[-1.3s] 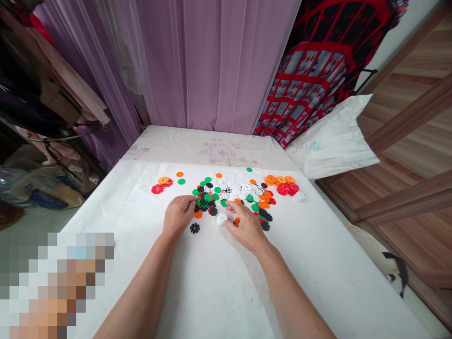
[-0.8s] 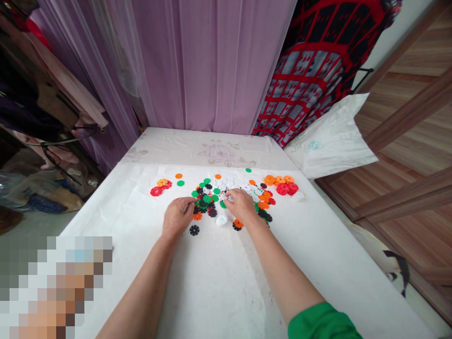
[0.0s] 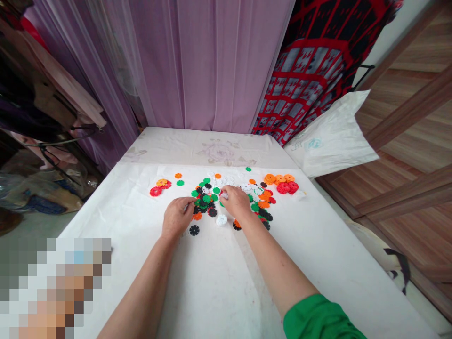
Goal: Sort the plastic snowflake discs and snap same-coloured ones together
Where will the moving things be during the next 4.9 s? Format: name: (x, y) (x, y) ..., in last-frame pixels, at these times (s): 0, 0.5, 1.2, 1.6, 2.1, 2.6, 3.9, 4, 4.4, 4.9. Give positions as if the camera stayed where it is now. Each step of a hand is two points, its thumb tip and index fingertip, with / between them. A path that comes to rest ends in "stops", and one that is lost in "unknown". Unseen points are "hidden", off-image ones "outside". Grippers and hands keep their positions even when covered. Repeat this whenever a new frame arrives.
white snowflake disc: (225, 196) (226, 195) (228, 208) (225, 216) hidden hidden hidden hidden hidden hidden
white snowflake disc: hidden hidden hidden hidden hidden hidden (230, 190) (229, 190) (231, 197) (224, 217)
right hand: (224, 197)/(222, 193) (223, 198)/(221, 193) (227, 212)/(226, 199) (223, 221)/(220, 206) (241, 206)/(236, 199) (246, 197)/(243, 193) (229, 193)/(231, 189) (228, 192)/(232, 189) (231, 201)/(230, 197) (226, 222)/(224, 207)

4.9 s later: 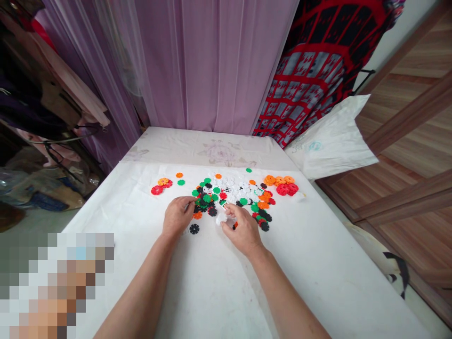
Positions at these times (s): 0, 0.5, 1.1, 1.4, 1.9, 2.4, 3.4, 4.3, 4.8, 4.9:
white snowflake disc: hidden hidden hidden hidden (246, 194) (245, 196) (225, 216) hidden hidden hidden
right hand: (226, 222)/(224, 207) (226, 223)/(224, 207) (224, 220)/(220, 208) (236, 212)/(232, 204) (249, 200)/(245, 199) (246, 199)/(248, 194) (226, 221)/(224, 213) (259, 202)/(257, 198) (252, 202)/(254, 198) (252, 201)/(253, 198)

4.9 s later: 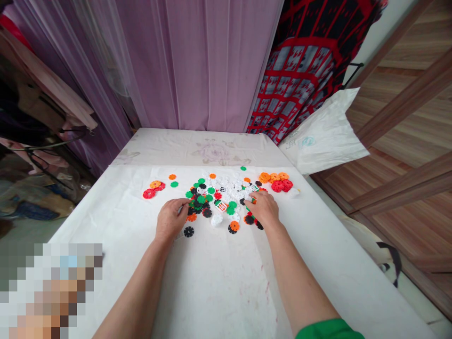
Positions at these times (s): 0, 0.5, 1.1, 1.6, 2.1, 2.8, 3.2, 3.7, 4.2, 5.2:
stack of white snowflake discs: (217, 220) (217, 220) (217, 219) (218, 220) (218, 218) (242, 209) (284, 200) (283, 194) stops
white snowflake disc: (249, 198) (234, 205) (219, 216) hidden hidden hidden hidden hidden hidden hidden
right hand: (247, 200)/(249, 197) (234, 208)/(234, 204) (219, 220)/(217, 212) (218, 229)/(222, 214) (217, 225)/(219, 215) (238, 215)/(242, 213) (279, 205)/(282, 206) (282, 197)/(283, 197) (282, 196)/(284, 195) (287, 206)/(289, 198)

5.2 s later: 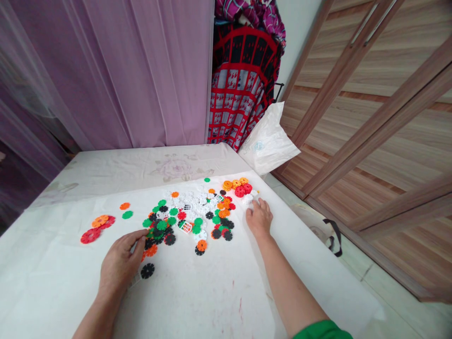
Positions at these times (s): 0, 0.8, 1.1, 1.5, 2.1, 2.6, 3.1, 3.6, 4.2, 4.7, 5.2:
right hand: (251, 210)/(252, 202) (246, 212)/(246, 205) (248, 210)/(248, 204) (247, 210)/(246, 202) (245, 205)/(243, 200) (250, 204)/(252, 197) (249, 204)/(251, 198) (252, 209)/(249, 207) (251, 205)/(249, 204) (250, 205)/(248, 204) (242, 220)/(238, 220)

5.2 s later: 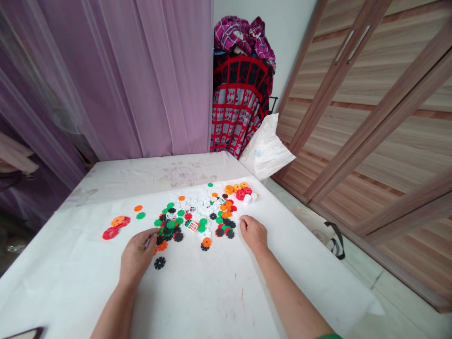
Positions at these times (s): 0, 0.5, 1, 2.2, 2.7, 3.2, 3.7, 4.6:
white plastic window piece: (148, 242) (146, 245) hidden (131, 287) stops
left hand: (154, 234)/(158, 231) (154, 235)/(159, 231) (168, 239)/(168, 227) (177, 242)/(179, 231) (181, 246)/(180, 231) (175, 211)/(167, 200) (199, 229)/(202, 211) (201, 232)/(203, 212)
right hand: (244, 221)/(240, 221) (227, 229)/(225, 219) (226, 225)/(223, 218) (198, 248)/(191, 242) (216, 228)/(215, 217) (221, 214)/(218, 208) (233, 207)/(229, 205) (224, 208)/(220, 203)

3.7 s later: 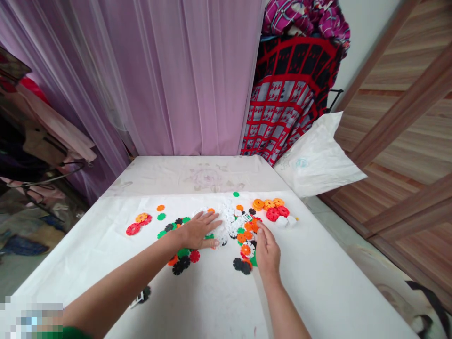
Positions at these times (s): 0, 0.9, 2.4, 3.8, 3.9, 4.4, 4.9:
left hand: (217, 245)/(222, 223) (218, 250)/(224, 225) (187, 258)/(175, 235) (212, 258)/(215, 239) (218, 277)/(224, 256) (205, 275)/(204, 251) (190, 256)/(192, 238)
right hand: (261, 230)/(256, 223) (249, 228)/(245, 219) (233, 255)/(228, 243) (244, 250)/(239, 243) (246, 253)/(241, 252) (236, 261)/(236, 255) (236, 256)/(231, 247)

